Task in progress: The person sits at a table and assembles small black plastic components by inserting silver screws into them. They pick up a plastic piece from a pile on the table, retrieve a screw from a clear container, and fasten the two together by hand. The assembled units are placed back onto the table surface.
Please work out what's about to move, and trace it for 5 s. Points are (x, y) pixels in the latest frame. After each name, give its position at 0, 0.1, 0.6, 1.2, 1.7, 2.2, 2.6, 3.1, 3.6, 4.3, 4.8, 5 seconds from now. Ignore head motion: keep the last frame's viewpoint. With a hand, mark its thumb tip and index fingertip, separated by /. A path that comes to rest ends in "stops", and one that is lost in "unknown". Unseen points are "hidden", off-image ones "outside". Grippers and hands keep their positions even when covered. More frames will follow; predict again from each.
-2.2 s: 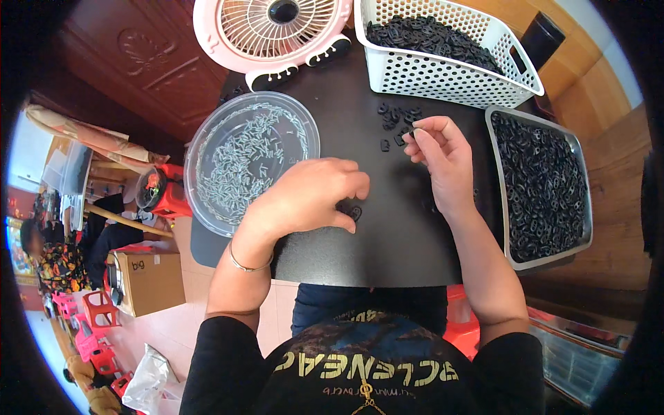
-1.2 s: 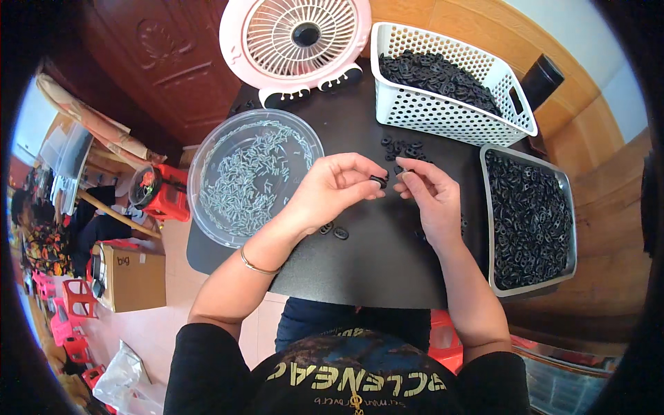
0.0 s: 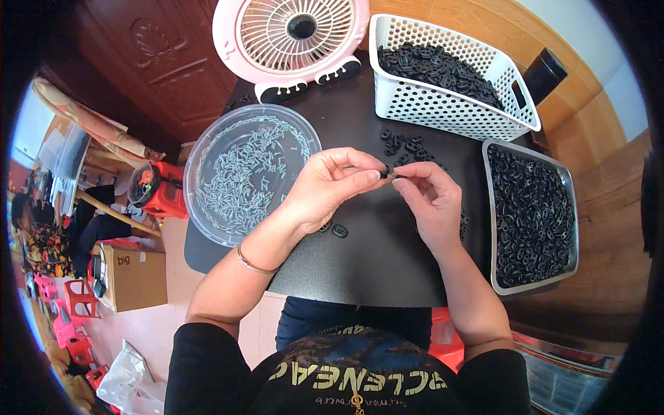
left hand: (373, 175)/(379, 166) (374, 177)/(380, 167) (371, 172)/(373, 159) (374, 176)/(375, 162) (378, 180)/(378, 167) (377, 178)/(378, 165) (380, 182)/(379, 168) (380, 185)/(379, 176) (374, 174)/(379, 168) (374, 176)/(374, 174) stops
right hand: (399, 183)/(399, 172) (400, 183)/(400, 171) (395, 185)/(396, 172) (397, 182)/(400, 171) (396, 184)/(399, 175) (400, 180)/(398, 171) (400, 183)/(401, 175) (399, 185)/(402, 179) (395, 188)/(394, 170) (383, 199)/(385, 171) stops

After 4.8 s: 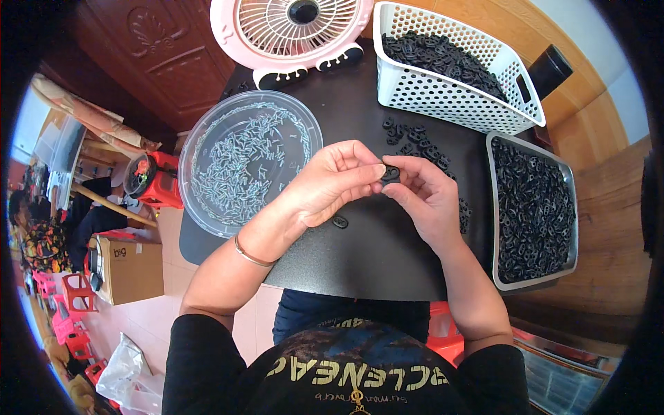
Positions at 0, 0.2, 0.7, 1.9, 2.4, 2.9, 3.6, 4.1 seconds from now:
left hand: (379, 167)/(373, 166) (377, 165)/(372, 165) (380, 174)/(372, 170) (377, 168)/(374, 159) (262, 152)/(267, 148) (259, 168)/(264, 166) (273, 162)/(273, 157) (383, 167)/(383, 159)
right hand: (385, 190)/(388, 161) (385, 189)/(389, 159) (382, 192)/(389, 168) (384, 180)/(387, 157) (425, 92)/(430, 68) (422, 147)/(418, 131) (400, 164)/(396, 151) (398, 178)/(393, 170)

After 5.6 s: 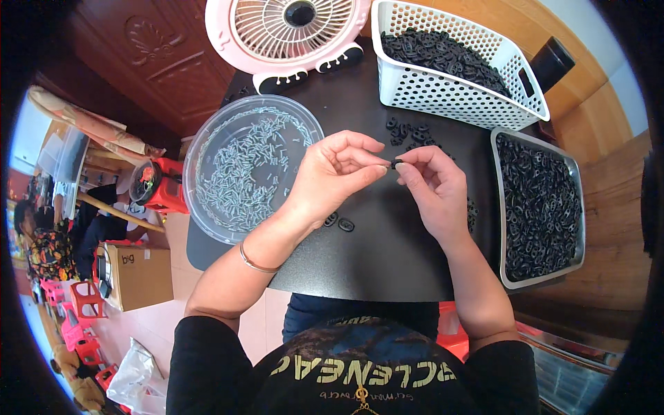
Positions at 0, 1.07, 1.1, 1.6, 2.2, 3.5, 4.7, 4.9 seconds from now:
small black plastic insert: (396, 164) (398, 161) (399, 161) (395, 162) (393, 160) (390, 163) (390, 166) (411, 154)
small silver screw: (389, 166) (389, 165) (390, 165) (387, 164) (388, 163) (385, 166) (385, 166) (401, 155)
left hand: (381, 171)/(380, 149) (382, 171)/(380, 148) (383, 171)/(381, 150) (383, 161)/(382, 168) (381, 162)/(378, 163) (379, 168)/(375, 170) (379, 171)/(374, 169) (356, 205)/(359, 188)
right hand: (402, 167)/(402, 162) (402, 164)/(401, 163) (402, 164)/(401, 162) (398, 166)/(398, 163) (398, 165)/(396, 163) (394, 167)/(395, 165) (397, 166)/(394, 159) (412, 157)/(406, 150)

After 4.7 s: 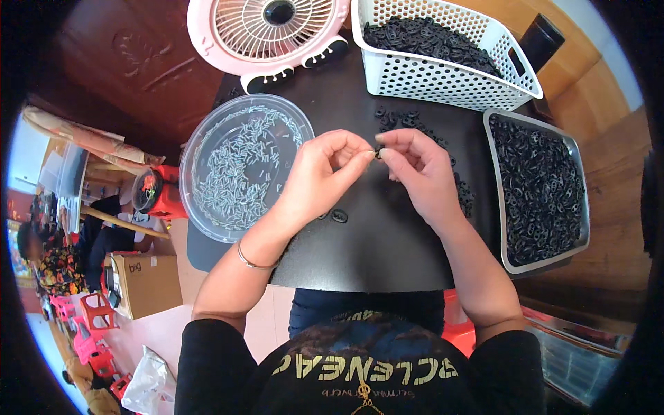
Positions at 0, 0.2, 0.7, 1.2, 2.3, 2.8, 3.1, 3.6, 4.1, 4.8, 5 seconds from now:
black oval plastic buckle frame: (339, 216) (339, 216) (350, 214) (379, 147) (377, 152) (382, 148) (383, 149) (383, 147) (383, 148) (381, 156) (383, 157)
small black plastic insert: (379, 154) (399, 140) (393, 143) (394, 145) (389, 152) (387, 149) (387, 150) (387, 147) (386, 149) (383, 156) (383, 157)
small silver screw: (375, 154) (391, 142) (387, 143) hidden hidden hidden hidden hidden hidden hidden hidden
left hand: (369, 160)/(364, 158) (348, 194)/(349, 177) (348, 216)/(351, 202) (377, 149)/(375, 139) (371, 150)/(373, 136) (377, 154)/(381, 133) (378, 155)/(383, 135) (377, 154)/(382, 135) (376, 155)/(382, 136) (372, 151)/(375, 135) (371, 152)/(373, 139)
right hand: (387, 153)/(384, 147) (402, 144)/(396, 136) (400, 143)/(395, 135) (402, 145)/(396, 134) (396, 155)/(393, 146) (395, 155)/(395, 144) (397, 153)/(397, 141) (396, 152)/(397, 142) (394, 152)/(395, 143) (377, 176)/(376, 145) (378, 177)/(377, 148)

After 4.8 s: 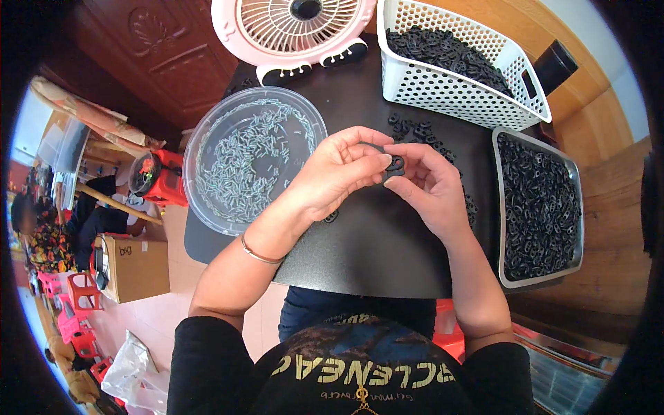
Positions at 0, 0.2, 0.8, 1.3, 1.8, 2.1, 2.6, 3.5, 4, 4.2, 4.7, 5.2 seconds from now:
pile of black plastic pieces: (416, 132) (416, 132) (416, 132) (416, 132) (416, 132) (416, 132) (418, 135) (421, 139) (392, 178) (400, 181) (402, 191) (397, 198)
left hand: (386, 158)/(389, 142) (385, 158)/(386, 145) (383, 158)/(383, 149) (385, 164)/(381, 153) (385, 164)/(382, 149) (379, 154)/(378, 137) (259, 160)/(256, 148) (298, 228)/(296, 216) (301, 231)/(299, 220) (304, 231)/(301, 223) (306, 229)/(301, 222) (298, 206)/(293, 197)
right hand: (388, 183)/(390, 151) (389, 183)/(390, 154) (386, 179)/(387, 156) (389, 177)/(388, 158) (390, 179)/(389, 159) (388, 165)/(390, 146) (375, 137)/(382, 124) (414, 135)/(417, 125) (399, 160)/(403, 145) (443, 159)/(455, 141) (435, 197)/(459, 170) (432, 186)/(447, 154)

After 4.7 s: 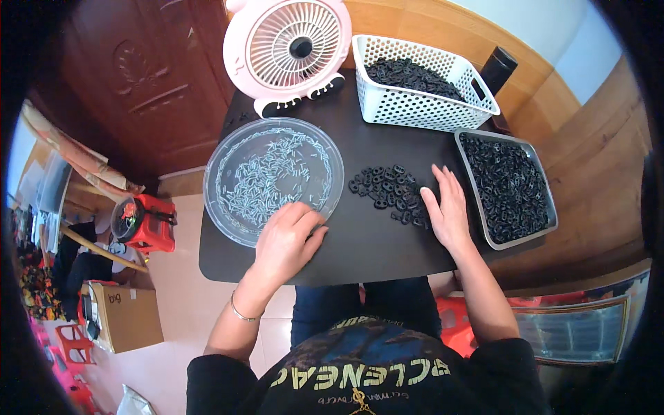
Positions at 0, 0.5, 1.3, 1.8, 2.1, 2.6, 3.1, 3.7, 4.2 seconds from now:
small silver screw: hidden hidden hidden hidden (355, 226) (368, 202) (409, 183) (403, 182) (401, 179)
small black plastic insert: hidden hidden hidden hidden hidden (408, 199) (407, 193) (405, 185) (411, 183)
left hand: (321, 231)/(318, 224) (313, 211)/(309, 204) (303, 191)/(305, 185) (300, 186)/(302, 181) (343, 227)/(348, 222) (357, 208)/(356, 207) (402, 181)/(409, 175) (397, 181)/(402, 176) (395, 182)/(395, 173)
right hand: (420, 191)/(434, 167) (417, 181)/(424, 154) (420, 186)/(427, 162) (421, 187)/(428, 163) (422, 186)/(429, 163) (415, 201)/(414, 195) (410, 215)/(403, 209) (411, 187)/(407, 173) (416, 184)/(412, 172)

